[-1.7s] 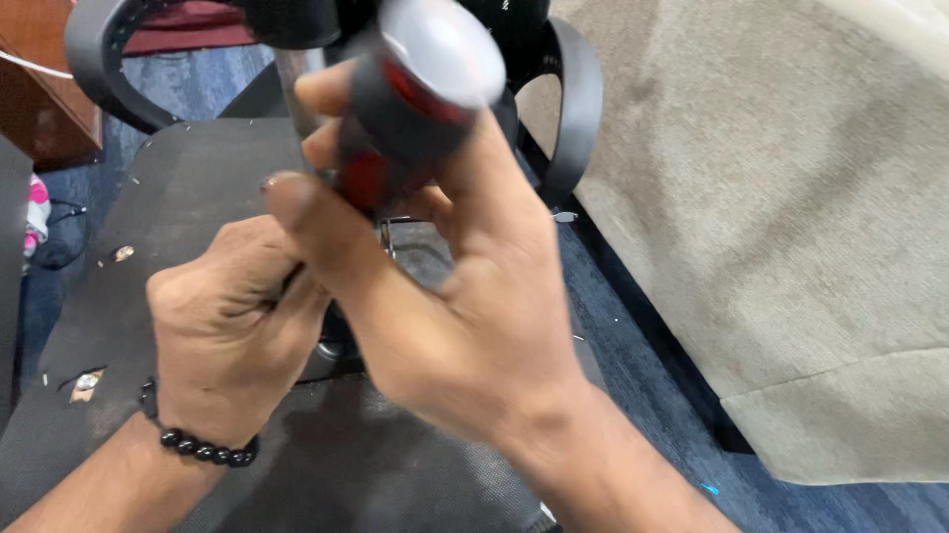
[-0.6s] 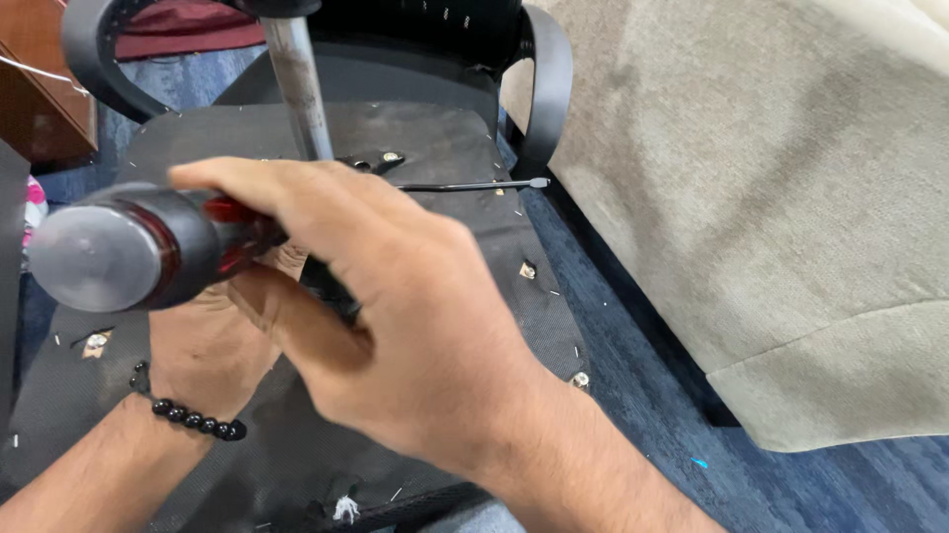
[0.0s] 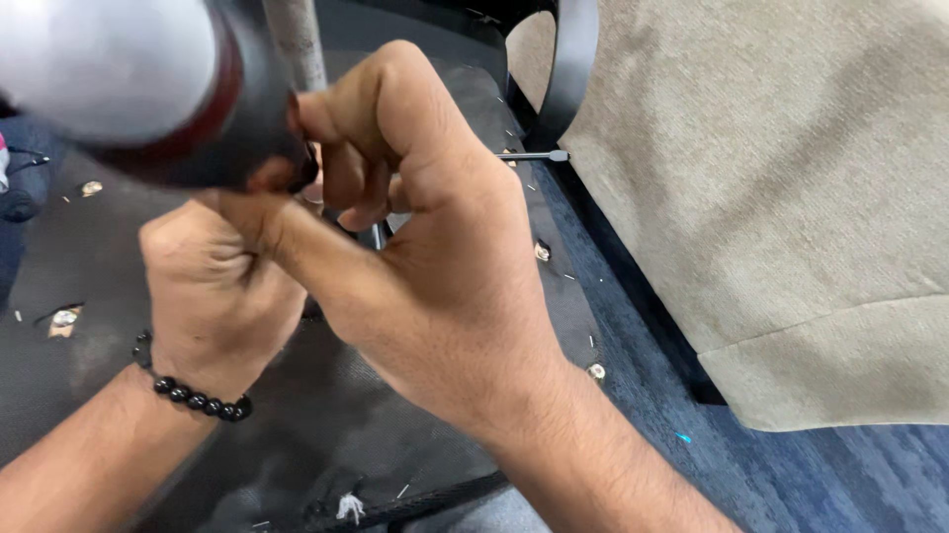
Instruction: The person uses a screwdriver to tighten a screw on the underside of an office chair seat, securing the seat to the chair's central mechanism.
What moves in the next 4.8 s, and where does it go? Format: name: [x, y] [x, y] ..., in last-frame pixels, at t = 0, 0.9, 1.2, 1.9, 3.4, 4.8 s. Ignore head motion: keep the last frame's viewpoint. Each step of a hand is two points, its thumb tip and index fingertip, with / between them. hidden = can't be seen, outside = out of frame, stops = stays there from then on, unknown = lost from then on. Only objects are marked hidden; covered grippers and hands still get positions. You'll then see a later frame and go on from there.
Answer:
red and black screwdriver: [259, 148] [172, 212] [135, 90] [272, 56] hidden hidden
left hand: [309, 198]/[318, 202] [305, 225]/[314, 201] [315, 182]/[328, 181] [419, 208]/[398, 183] [394, 198]/[378, 202] [380, 191]/[361, 227]
right hand: [240, 206]/[301, 150] [223, 218]/[238, 179] [188, 258]/[207, 148] [167, 108]/[211, 36] [181, 196]/[239, 115] [271, 198]/[335, 150]

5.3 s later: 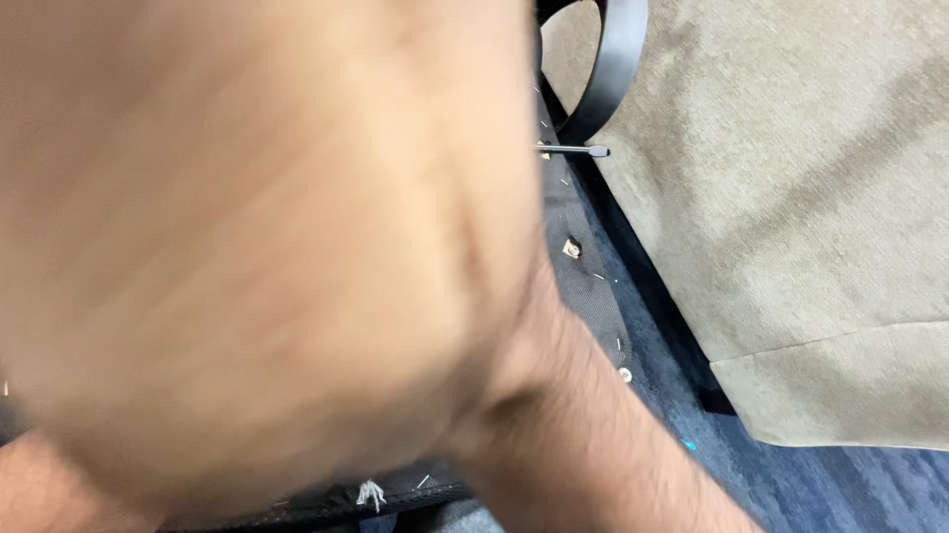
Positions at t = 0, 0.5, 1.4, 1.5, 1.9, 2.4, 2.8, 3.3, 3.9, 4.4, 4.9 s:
red and black screwdriver: hidden [230, 86] [95, 469] [162, 498] [182, 431] [89, 456] [305, 316] [246, 386] [317, 220] [513, 154] [611, 326]
left hand: [368, 198]/[352, 180] [384, 156]/[349, 165] [422, 133]/[364, 182] [421, 127]/[367, 177] [425, 113]/[382, 171] [403, 119]/[375, 182] [376, 117]/[365, 190] [335, 105]/[355, 186] [360, 169]/[317, 124] [381, 196]/[327, 136] [138, 173]/[111, 230]
right hand: [228, 157]/[312, 122] [206, 164]/[294, 142] [38, 322]/[173, 281] outside/[129, 311] outside/[121, 316] [53, 434]/[194, 395] [122, 312]/[252, 315] [61, 436]/[195, 439] [209, 233]/[299, 190] [518, 130]/[537, 134] [650, 218]/[646, 242]

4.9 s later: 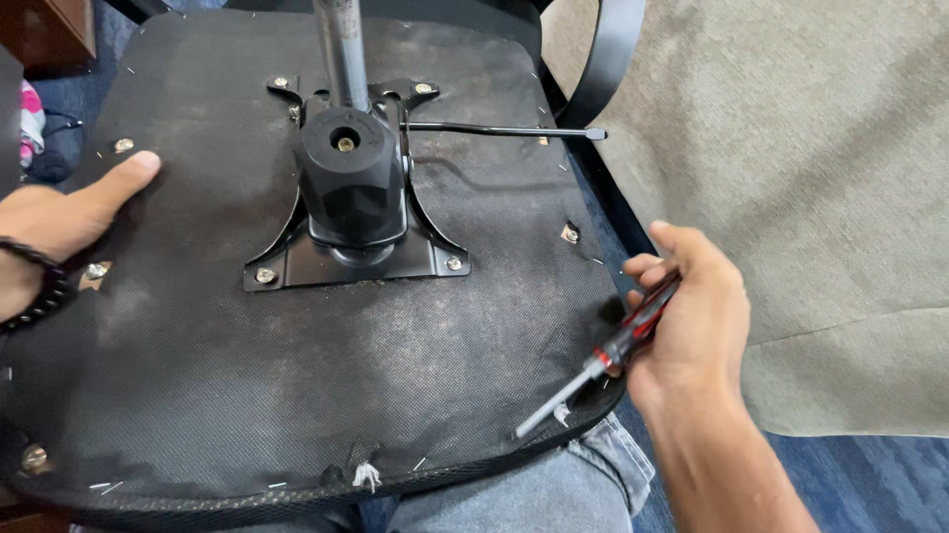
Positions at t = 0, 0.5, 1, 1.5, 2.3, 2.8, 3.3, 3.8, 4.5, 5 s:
red and black screwdriver: [626, 338] [620, 349] [647, 219] [597, 232] [561, 248] [624, 210] [594, 282] [601, 228] [539, 201] [439, 277]
black office chair seat with metal mechanism: [348, 237] [376, 225] [378, 189] [344, 190] [318, 203] [362, 204] [304, 201] [319, 195] [294, 190] [294, 190]
left hand: [151, 170]/[124, 225] [167, 176]/[176, 223] [182, 234]/[157, 329] [105, 252]/[83, 342] [29, 296]/[52, 324] [160, 322]/[203, 355] [24, 274]/[67, 315] [35, 273]/[65, 321] [195, 277]/[125, 238] [279, 227]/[269, 238]
right hand: [670, 227]/[664, 252] [640, 244]/[636, 285] [633, 136]/[634, 159] [576, 171]/[587, 174] [535, 178]/[557, 150] [582, 151]/[583, 144] [552, 214]/[558, 216] [540, 172]/[548, 176] [507, 71]/[534, 80] [488, 225]/[515, 237]

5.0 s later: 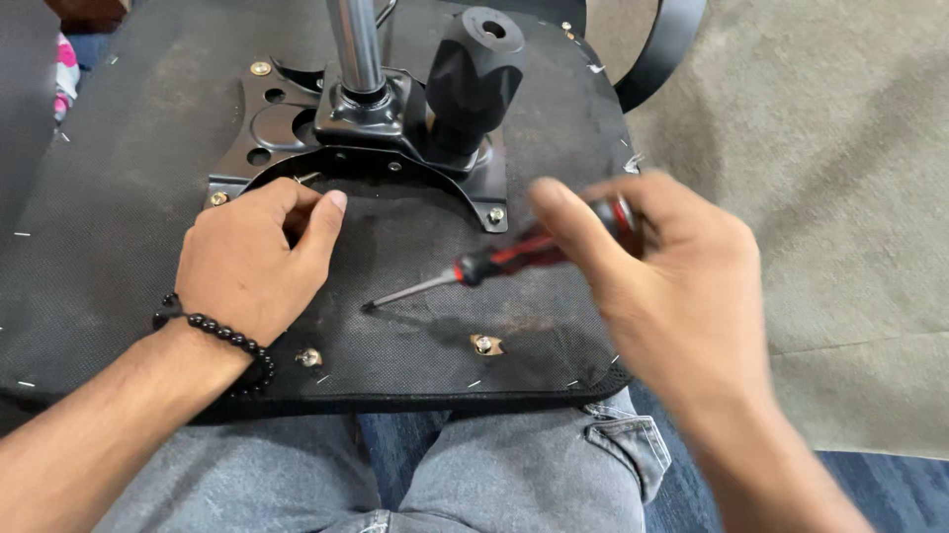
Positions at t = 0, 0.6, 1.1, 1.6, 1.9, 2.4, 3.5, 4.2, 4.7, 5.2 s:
red and black screwdriver: [504, 258] [448, 316] [409, 299] [422, 295] [420, 292] [407, 298] [406, 298] [384, 302] [394, 291] [389, 297]
left hand: [338, 195]/[321, 207] [408, 181]/[410, 217] [417, 196]/[414, 226] [424, 187]/[410, 237] [421, 187]/[403, 242] [421, 175]/[410, 221] [415, 170]/[407, 222] [413, 168]/[400, 221] [408, 164]/[400, 215] [401, 170]/[401, 214]
right hand: [565, 208]/[582, 224] [480, 345]/[474, 356] [401, 322]/[403, 338] [374, 303]/[410, 333] [392, 298]/[418, 321] [387, 285]/[426, 311] [373, 293]/[389, 308] [338, 341]/[391, 349] [370, 304]/[398, 305] [346, 327]/[386, 311]

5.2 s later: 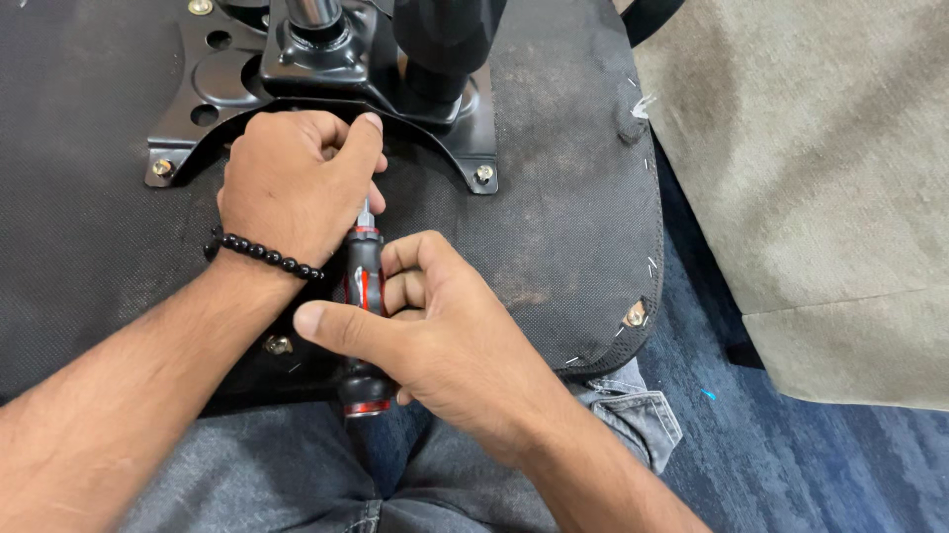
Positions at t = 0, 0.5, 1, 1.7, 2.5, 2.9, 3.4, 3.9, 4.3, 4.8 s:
red and black screwdriver: [365, 272] [378, 268] [392, 281] [390, 255] [404, 260] [413, 259] [383, 272] [387, 269] [394, 271] [397, 269]
left hand: [370, 121]/[375, 174] [378, 118]/[376, 175] [376, 123]/[372, 199] [385, 119]/[372, 201] [396, 145]/[395, 218] [394, 148]/[399, 217] [388, 142]/[397, 212] [377, 138]/[394, 199] [379, 142]/[398, 196] [362, 144]/[400, 189]
right hand: [315, 311]/[364, 287] [358, 266]/[353, 287] [398, 234]/[361, 282] [402, 186]/[359, 261] [422, 238]/[374, 266] [400, 251]/[379, 285] [393, 244]/[360, 296] [403, 241]/[369, 292] [362, 279]/[407, 294] [390, 229]/[379, 292]

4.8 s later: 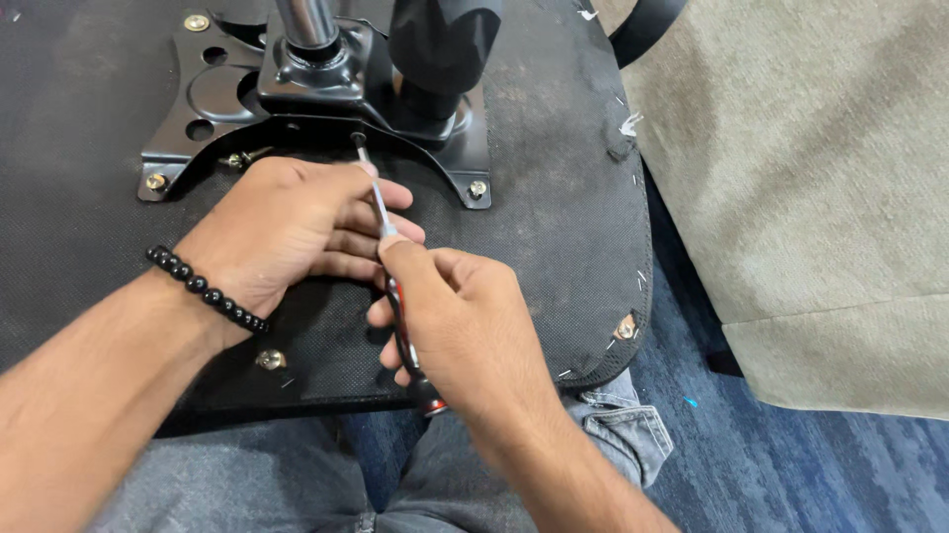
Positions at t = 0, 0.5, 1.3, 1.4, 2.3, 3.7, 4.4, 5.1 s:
red and black screwdriver: [397, 281] [389, 275] [382, 283] [389, 284] [366, 282] [395, 283] stops
left hand: [363, 158]/[399, 202] [385, 165]/[393, 231] [328, 225]/[266, 143] [339, 241]/[287, 153] [267, 196]/[225, 147] [298, 249]/[297, 264] [316, 299]/[308, 278] [334, 200]/[330, 197]
right hand: [392, 242]/[379, 304] [383, 247]/[357, 306] [349, 279]/[357, 326] [356, 275]/[360, 323] [340, 264]/[339, 308] [403, 255]/[364, 287] [407, 243]/[367, 279] [404, 236]/[371, 272]

